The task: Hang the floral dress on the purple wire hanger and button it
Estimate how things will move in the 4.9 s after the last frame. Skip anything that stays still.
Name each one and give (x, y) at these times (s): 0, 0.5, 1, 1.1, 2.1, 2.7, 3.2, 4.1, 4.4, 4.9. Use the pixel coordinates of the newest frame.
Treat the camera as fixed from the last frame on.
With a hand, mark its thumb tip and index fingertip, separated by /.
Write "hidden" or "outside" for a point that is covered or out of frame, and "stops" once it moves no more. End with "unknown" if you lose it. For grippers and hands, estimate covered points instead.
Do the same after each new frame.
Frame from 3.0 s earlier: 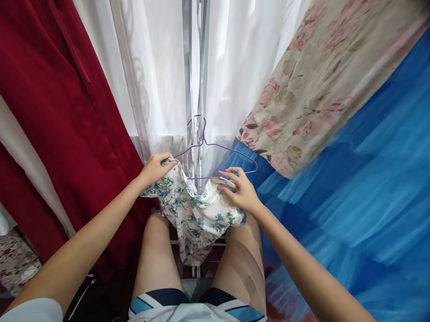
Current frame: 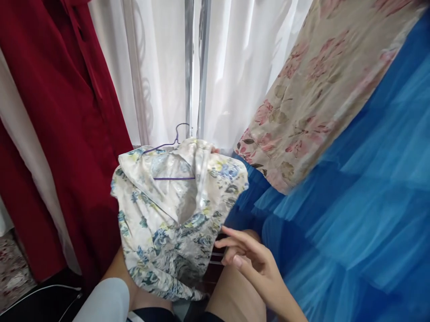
white and blue floral dress: hidden (168, 238) (177, 232) (181, 231) (183, 218) (177, 218) (182, 205) (173, 213) (178, 204) (188, 212)
right hand: (235, 259)/(225, 230) (191, 253)/(195, 263) (205, 243)/(206, 252) (210, 239)/(211, 250) (186, 233)/(191, 246) (185, 180)/(187, 185) (189, 192)/(194, 198) (177, 184)/(180, 191) (176, 195)/(181, 201) (194, 209)/(198, 214)

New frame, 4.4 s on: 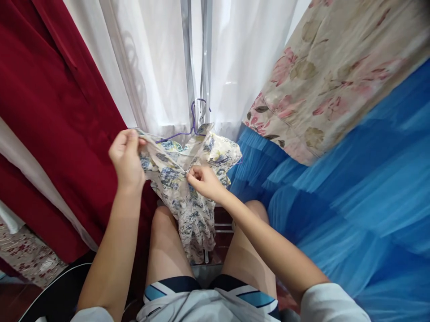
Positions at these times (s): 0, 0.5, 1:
white and blue floral dress: (191, 188) (201, 194) (220, 217)
left hand: (134, 133)/(138, 138) (176, 184)/(177, 187) (228, 205)/(227, 212)
right hand: (188, 178)/(194, 184) (208, 191)/(213, 195) (222, 230)/(223, 229)

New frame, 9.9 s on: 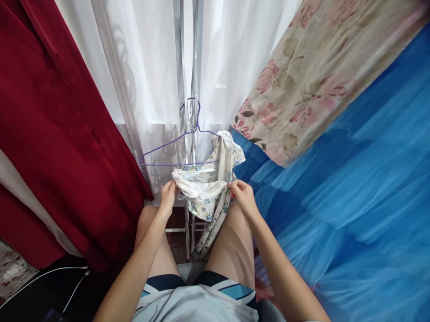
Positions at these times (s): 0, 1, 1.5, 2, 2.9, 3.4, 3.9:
white and blue floral dress: (210, 188) (214, 207) (221, 234) (186, 218) hidden hidden (192, 197)
left hand: (177, 180)/(178, 185) (209, 192)/(221, 195) (192, 214)/(194, 217) (142, 172)/(147, 173) unknown
right hand: (229, 184)/(231, 191) (209, 225)/(205, 218) (235, 225)/(239, 229) (215, 218)/(214, 220) unknown

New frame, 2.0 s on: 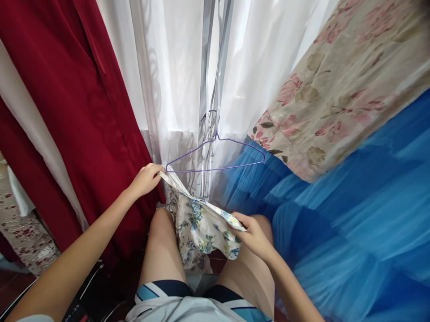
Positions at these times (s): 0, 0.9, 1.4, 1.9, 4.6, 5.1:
white and blue floral dress: (200, 224) hidden hidden (208, 203) (199, 209) (201, 200)

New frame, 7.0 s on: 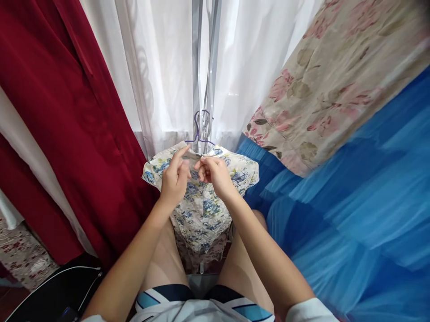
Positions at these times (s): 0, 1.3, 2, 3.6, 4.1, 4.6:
white and blue floral dress: (202, 204) (206, 240) (239, 208) (201, 201) (200, 201) (170, 208)
purple wire hanger: (200, 146) (200, 146) (200, 146) (197, 146) (198, 146) (144, 138)
left hand: (189, 165)/(190, 156) (215, 199)/(213, 204) (221, 203)/(220, 211) (169, 144)/(167, 145) (169, 151)/(170, 155) (160, 141)/(161, 154)

